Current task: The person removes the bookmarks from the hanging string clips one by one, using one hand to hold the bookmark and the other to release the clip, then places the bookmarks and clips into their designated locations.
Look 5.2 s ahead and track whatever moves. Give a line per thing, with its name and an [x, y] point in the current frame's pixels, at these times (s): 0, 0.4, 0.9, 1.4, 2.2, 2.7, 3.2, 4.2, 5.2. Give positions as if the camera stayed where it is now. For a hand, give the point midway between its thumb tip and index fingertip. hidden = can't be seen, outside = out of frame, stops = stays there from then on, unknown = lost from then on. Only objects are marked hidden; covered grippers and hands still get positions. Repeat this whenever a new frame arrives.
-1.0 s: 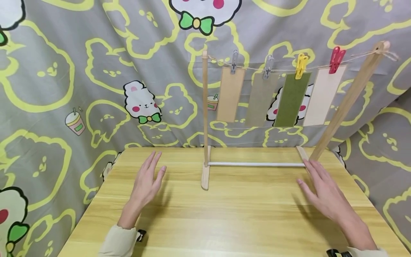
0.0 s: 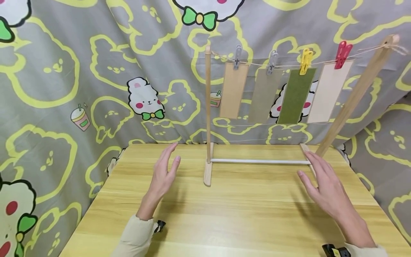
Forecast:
left hand: [178, 150] [187, 145] [195, 141] [200, 137] [202, 133] [204, 132] [204, 129] [212, 124] [224, 117]
right hand: [304, 162] [301, 159] [300, 155] [299, 149] [290, 141] [285, 138] [280, 133] [275, 121] [268, 111]

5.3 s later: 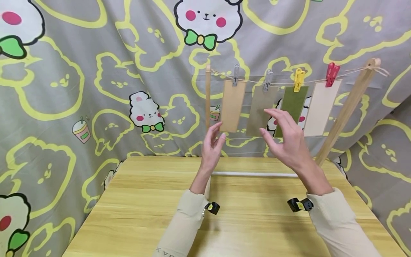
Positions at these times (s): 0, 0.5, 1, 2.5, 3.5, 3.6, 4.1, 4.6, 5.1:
tan paper bookmark: [232, 106] [232, 106] [232, 111] [230, 110] [229, 111] [229, 111] [228, 113] [224, 119] [222, 126]
gray clothespin: [236, 75] [236, 75] [236, 75] [236, 77] [236, 78] [236, 78] [239, 66] [240, 68] [247, 72]
left hand: [224, 129] [226, 130] [225, 129] [222, 130] [220, 130] [219, 130] [219, 131] [216, 138] [215, 144]
right hand: [264, 122] [260, 115] [254, 98] [239, 63] [237, 65] [237, 64] [242, 56] [242, 55] [252, 62]

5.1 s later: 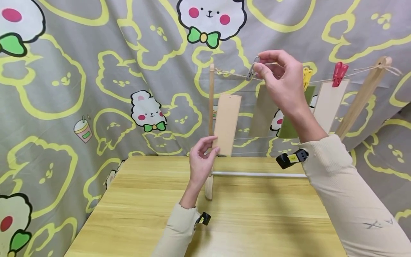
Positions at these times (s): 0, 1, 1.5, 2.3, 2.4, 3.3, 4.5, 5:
tan paper bookmark: [226, 125] [223, 134] [218, 138] [208, 147] [208, 146] [198, 148] [193, 160] [191, 165]
gray clothespin: [252, 70] [259, 99] [263, 116] [265, 139] [265, 140] [263, 149] [250, 160] [247, 165]
left hand: [219, 143] [216, 154] [211, 158] [202, 166] [201, 167] [192, 167] [187, 176] [186, 181]
right hand: [258, 60] [265, 92] [269, 111] [272, 136] [273, 138] [269, 147] [253, 156] [249, 161]

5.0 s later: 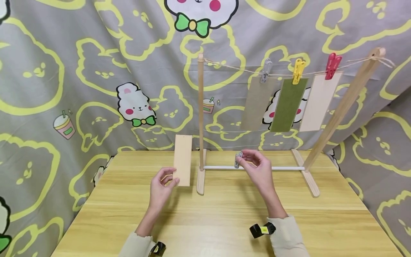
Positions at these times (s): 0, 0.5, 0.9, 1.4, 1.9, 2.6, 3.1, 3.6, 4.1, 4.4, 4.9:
tan paper bookmark: [182, 161] [180, 163] [179, 165] [179, 168] [179, 171] [182, 177] [181, 178] [180, 178] [176, 181] [178, 193] [178, 193]
gray clothespin: [238, 160] [233, 164] [230, 167] [228, 171] [225, 176] [221, 184] [219, 187] stops
left hand: [177, 177] [175, 179] [176, 179] [176, 183] [176, 185] [178, 189] [179, 193] [179, 193] [178, 193] [178, 192] [179, 187]
right hand: [240, 156] [235, 160] [231, 163] [229, 167] [226, 171] [222, 178] [220, 182] [219, 183] [221, 183] [222, 183] [223, 179]

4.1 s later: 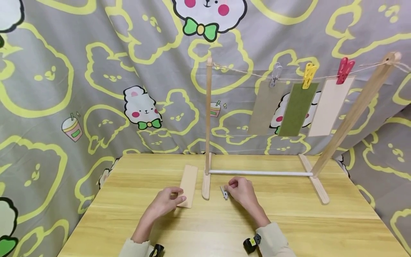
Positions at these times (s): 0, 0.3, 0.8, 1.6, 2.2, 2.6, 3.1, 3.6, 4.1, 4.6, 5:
tan paper bookmark: [187, 186] [189, 199] stops
left hand: [184, 197] [183, 196] [185, 191] [189, 184] [197, 174] [207, 169] [216, 162] [229, 150] [238, 140] [242, 135] [249, 130]
right hand: [227, 188] [228, 187] [229, 183] [231, 171] [240, 167] [248, 164] [262, 160] [277, 144] [290, 124] [295, 107] [294, 87]

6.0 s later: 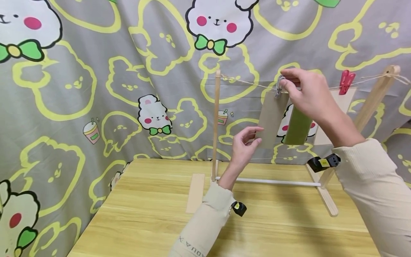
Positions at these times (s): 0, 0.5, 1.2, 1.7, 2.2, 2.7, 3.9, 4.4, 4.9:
gray paper bookmark: [272, 119] [272, 121] [267, 122] [262, 127] [261, 131] [256, 136] [236, 151] [216, 160] [203, 161]
gray clothespin: [279, 86] [281, 87] [285, 71] [288, 77] [296, 93] [295, 108] [294, 144] [290, 157] [283, 161]
left hand: [264, 135] [260, 135] [256, 136] [250, 140] [248, 145] [244, 151] [226, 166] [207, 176] [194, 178]
right hand: [281, 75] [282, 74] [291, 60] [296, 67] [305, 83] [306, 100] [304, 141] [299, 154] [290, 157]

